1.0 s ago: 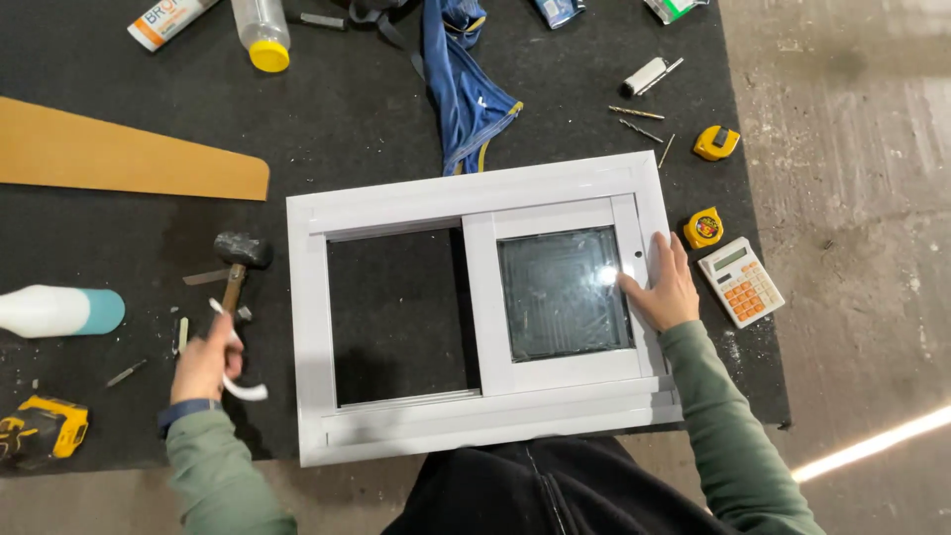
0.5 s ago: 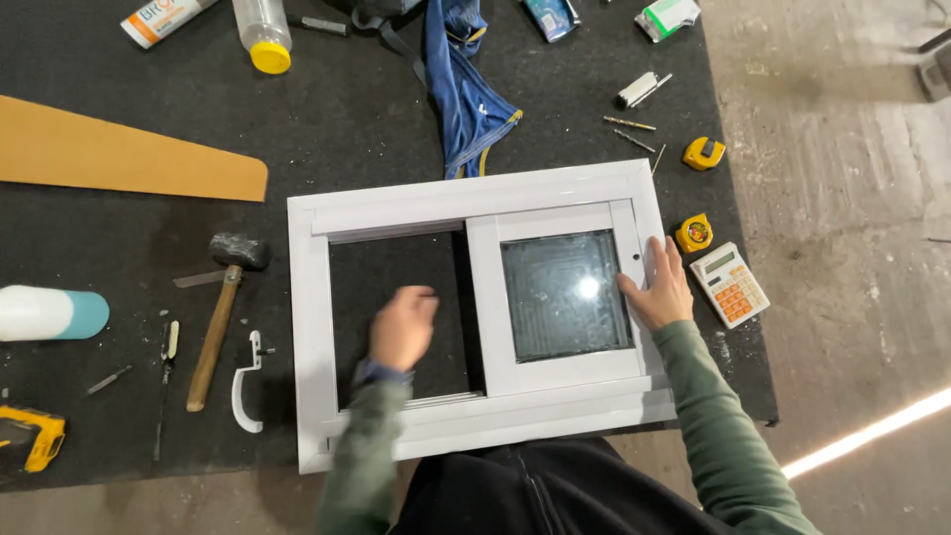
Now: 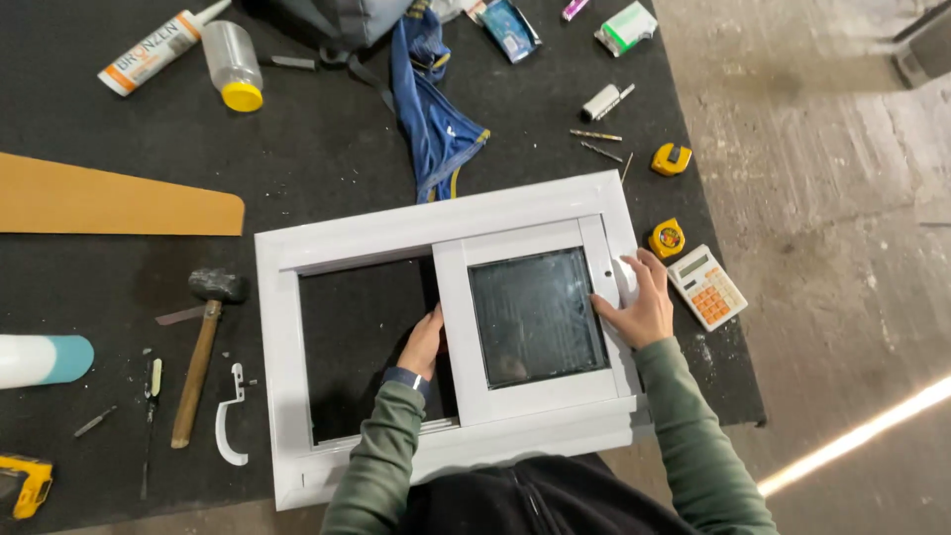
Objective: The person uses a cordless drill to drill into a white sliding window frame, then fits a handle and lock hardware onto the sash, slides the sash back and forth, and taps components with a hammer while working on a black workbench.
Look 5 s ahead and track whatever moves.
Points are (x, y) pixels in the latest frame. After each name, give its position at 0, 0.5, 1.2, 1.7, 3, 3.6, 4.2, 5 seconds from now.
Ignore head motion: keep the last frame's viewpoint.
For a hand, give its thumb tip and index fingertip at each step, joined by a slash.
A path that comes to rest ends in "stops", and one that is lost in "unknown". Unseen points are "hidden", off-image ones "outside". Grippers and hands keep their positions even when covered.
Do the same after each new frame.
white sliding window sash: hidden (505, 322) (445, 340) (434, 345) (400, 331) stops
yellow and black cordless drill: (21, 484) (21, 484) (21, 484) (21, 484) outside (502, 436) (442, 300) (385, 296)
large steel drill bit: hidden hidden hidden hidden outside (309, 344) hidden hidden
left hand: (442, 305)/(458, 310) (440, 315)/(434, 315) (398, 331)/(388, 352) (391, 339)/(365, 344) outside (370, 408)/(382, 390) (360, 338)/(381, 306) (328, 334)/(334, 275)
right hand: (594, 299)/(625, 258) (593, 298)/(621, 259) (594, 303)/(621, 264) (595, 307)/(620, 267) outside/(153, 480) (472, 439)/(471, 416) (397, 339)/(404, 320) (387, 343)/(381, 313)

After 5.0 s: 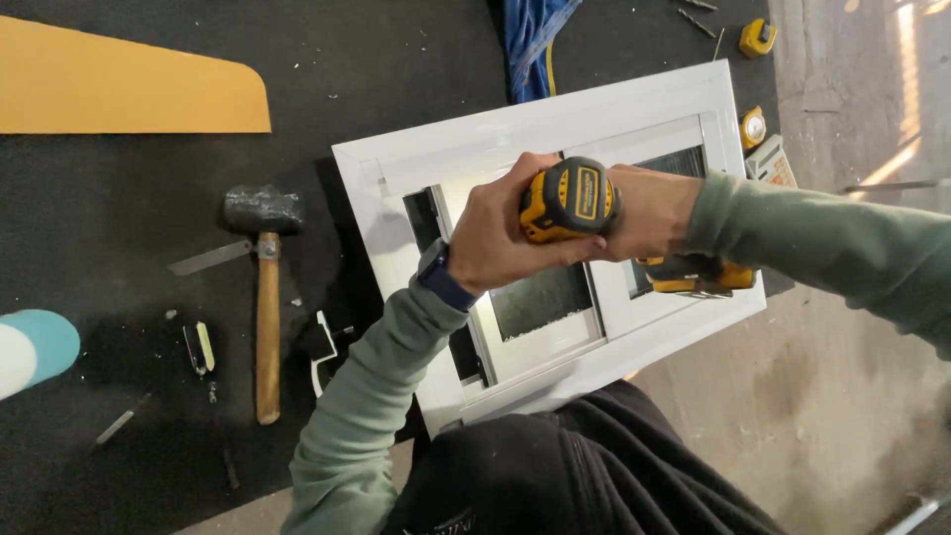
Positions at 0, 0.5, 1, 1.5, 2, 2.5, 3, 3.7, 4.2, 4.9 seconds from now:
yellow and black cordless drill: (576, 205) (550, 246) (550, 297) (612, 328) (660, 363) (768, 365) (839, 366) (814, 380) (708, 425) (675, 444)
large steel drill bit: hidden hidden hidden (470, 265) (485, 280) (652, 248) (763, 227) (630, 265) (531, 345) (540, 476)
left hand: (594, 262)/(579, 182) (585, 302)/(571, 216) (598, 339)/(572, 259) (610, 348)/(583, 289) (639, 373)/(627, 329) (499, 317)/(481, 280) (525, 367)/(505, 349) (562, 355)/(569, 333) (639, 390)/(639, 369) (643, 471)/(624, 459)
right hand: (593, 263)/(557, 226) (584, 296)/(548, 244) (591, 326)/(572, 294) (606, 340)/(578, 294) (657, 367)/(617, 315) unknown

